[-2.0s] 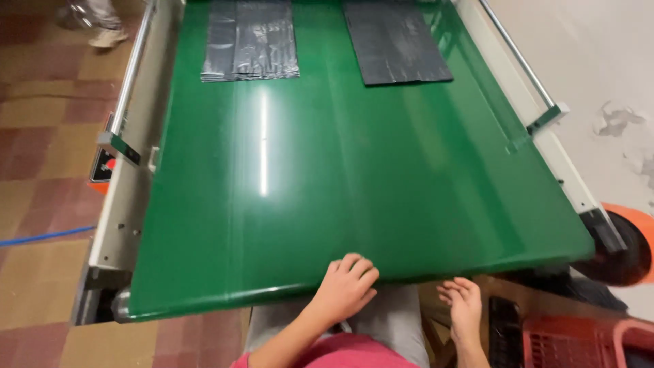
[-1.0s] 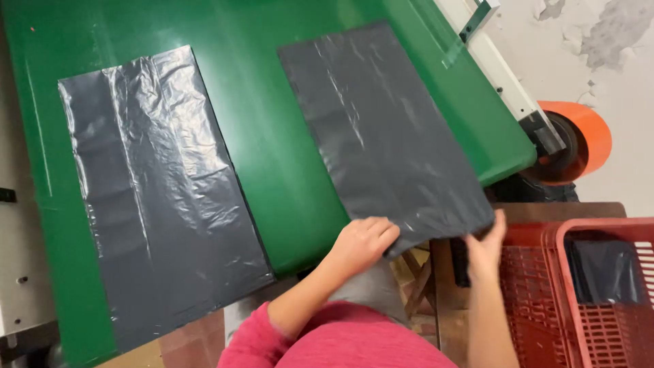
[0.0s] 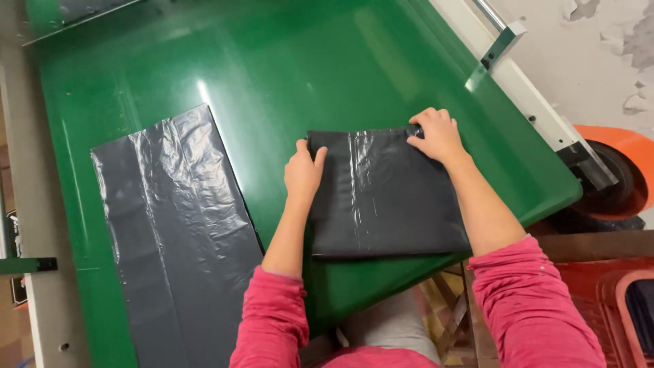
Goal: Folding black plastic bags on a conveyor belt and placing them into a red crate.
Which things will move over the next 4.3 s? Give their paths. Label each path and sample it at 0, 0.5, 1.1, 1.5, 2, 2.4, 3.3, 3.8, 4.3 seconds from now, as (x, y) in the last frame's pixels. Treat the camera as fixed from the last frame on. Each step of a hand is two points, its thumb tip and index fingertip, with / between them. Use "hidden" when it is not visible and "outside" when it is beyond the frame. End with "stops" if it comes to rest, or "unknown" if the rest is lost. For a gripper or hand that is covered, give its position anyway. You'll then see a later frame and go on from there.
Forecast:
black plastic bag: (386, 194) (387, 208) (396, 215) (400, 211) (408, 214) (415, 227) stops
black plastic bag: (179, 245) (179, 245) (179, 245) (179, 245) (179, 245) (179, 245) (227, 265) (240, 231) (228, 256)
left hand: (324, 151)/(305, 144) (303, 182)/(342, 180) (349, 263)/(349, 248) (371, 197)/(366, 218) (370, 209)/(360, 208) outside/(241, 324) (138, 329)/(132, 324) (162, 221)/(133, 214) (110, 285)/(160, 262)
right hand: (412, 137)/(413, 123) (433, 189)/(432, 183) (411, 269)/(399, 246) (412, 260)/(403, 249) (378, 243)/(382, 221) (323, 311)/(325, 259) (297, 249)/(297, 239) (239, 183)/(236, 167) (261, 266)/(255, 261)

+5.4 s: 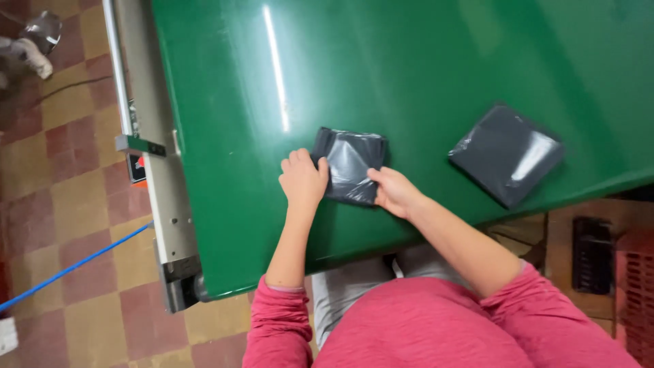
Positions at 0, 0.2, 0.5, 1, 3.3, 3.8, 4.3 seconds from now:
black plastic bag: (506, 154) (506, 154) (522, 136) (484, 141) hidden hidden hidden
black plastic bag: (350, 166) (382, 171) (538, 119) (507, 130) hidden hidden hidden
black plastic bag: hidden hidden hidden hidden outside outside (558, 123)
left hand: (325, 161)/(309, 159) (362, 172)/(355, 162) (499, 108)/(486, 104) (496, 110)/(470, 100) (482, 207)/(480, 189) (515, 224)/(538, 178) (527, 241)/(555, 222)
right hand: (369, 171)/(362, 171) (404, 172)/(405, 163) (554, 126)/(607, 108) (532, 131)/(586, 109) unknown

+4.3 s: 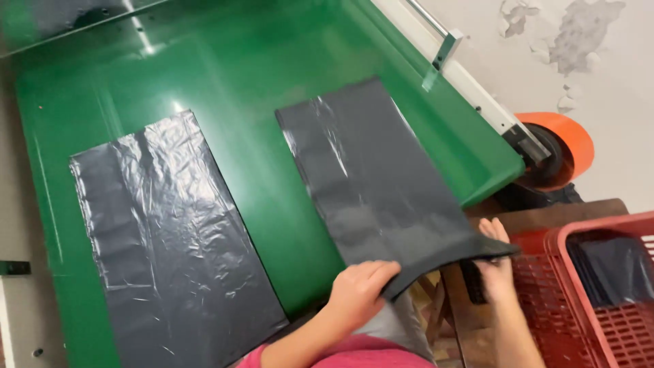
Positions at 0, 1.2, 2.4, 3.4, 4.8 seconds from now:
black plastic bag: (380, 184) (360, 156) (384, 193) (358, 216) (358, 216)
black plastic bag: (174, 245) (174, 245) (174, 245) (150, 259) (210, 252)
left hand: (380, 289)/(393, 268) (286, 144)/(317, 145) (363, 180)/(351, 186) outside/(170, 345) (117, 249)/(158, 240)
right hand: (471, 248)/(483, 225) (396, 129)/(395, 119) (411, 207)/(400, 202) (243, 341)/(219, 323) (218, 217)/(211, 213)

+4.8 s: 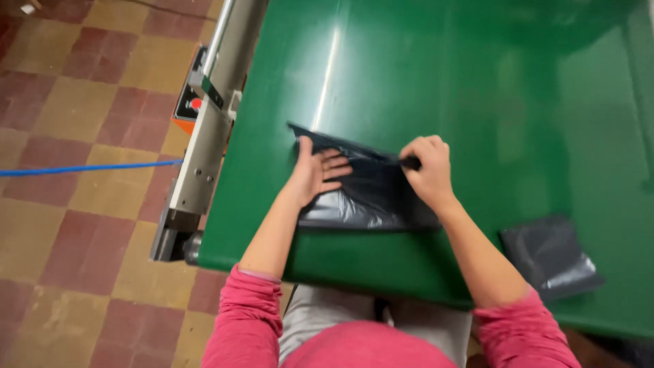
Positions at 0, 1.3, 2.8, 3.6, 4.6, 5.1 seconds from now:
black plastic bag: (552, 258) (552, 258) (552, 258) outside hidden hidden
black plastic bag: (366, 186) (359, 195) (566, 210) outside hidden hidden
left hand: (312, 139)/(337, 150) (304, 254)/(300, 242) (602, 211)/(605, 197) outside (556, 291)/(558, 275) (538, 322)/(563, 306)
right hand: (406, 165)/(406, 157) (326, 253)/(324, 225) (613, 244)/outside outside unknown

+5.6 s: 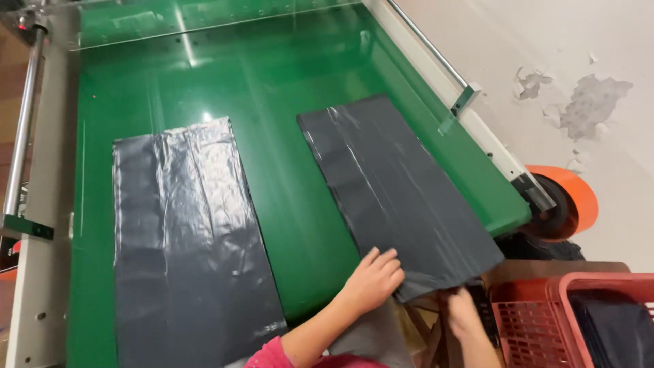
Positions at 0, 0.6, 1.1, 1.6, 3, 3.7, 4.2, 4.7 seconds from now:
black plastic bag: (399, 194) (364, 181) (359, 171) (358, 175) (357, 239) stops
black plastic bag: (192, 245) (192, 245) (192, 245) (192, 245) (192, 245) (194, 275) (213, 252) (216, 269)
left hand: (388, 281)/(396, 267) (312, 156)/(306, 154) (329, 156)/(315, 142) (290, 181)/(305, 184) (282, 342)/(258, 306) outside (97, 239)/(91, 232) (112, 273)/(149, 265)
right hand: (443, 295)/(443, 272) (410, 156)/(413, 145) (375, 141)/(375, 128) (405, 206)/(402, 200) (311, 334)/(310, 305) outside (211, 199)/(211, 190) (209, 224)/(204, 215)

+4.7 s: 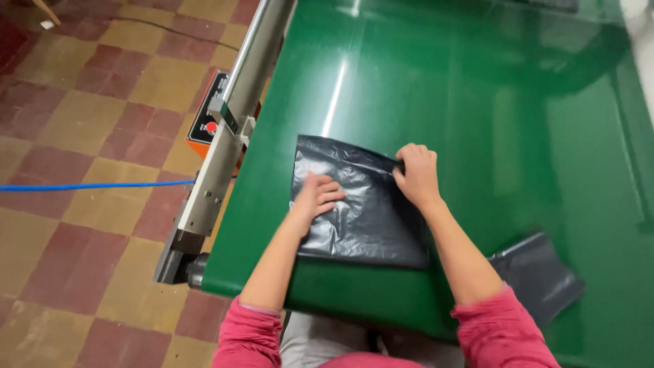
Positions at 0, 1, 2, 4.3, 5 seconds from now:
black plastic bag: (360, 204) (361, 223) (453, 230) hidden hidden
left hand: (312, 173)/(332, 179) (339, 299)/(332, 290) (480, 245)/(475, 237) (472, 300)/(480, 285) (484, 359)/(495, 343)
right hand: (398, 172)/(400, 162) (350, 302)/(344, 279) (501, 266)/(518, 257) outside outside/(574, 359)

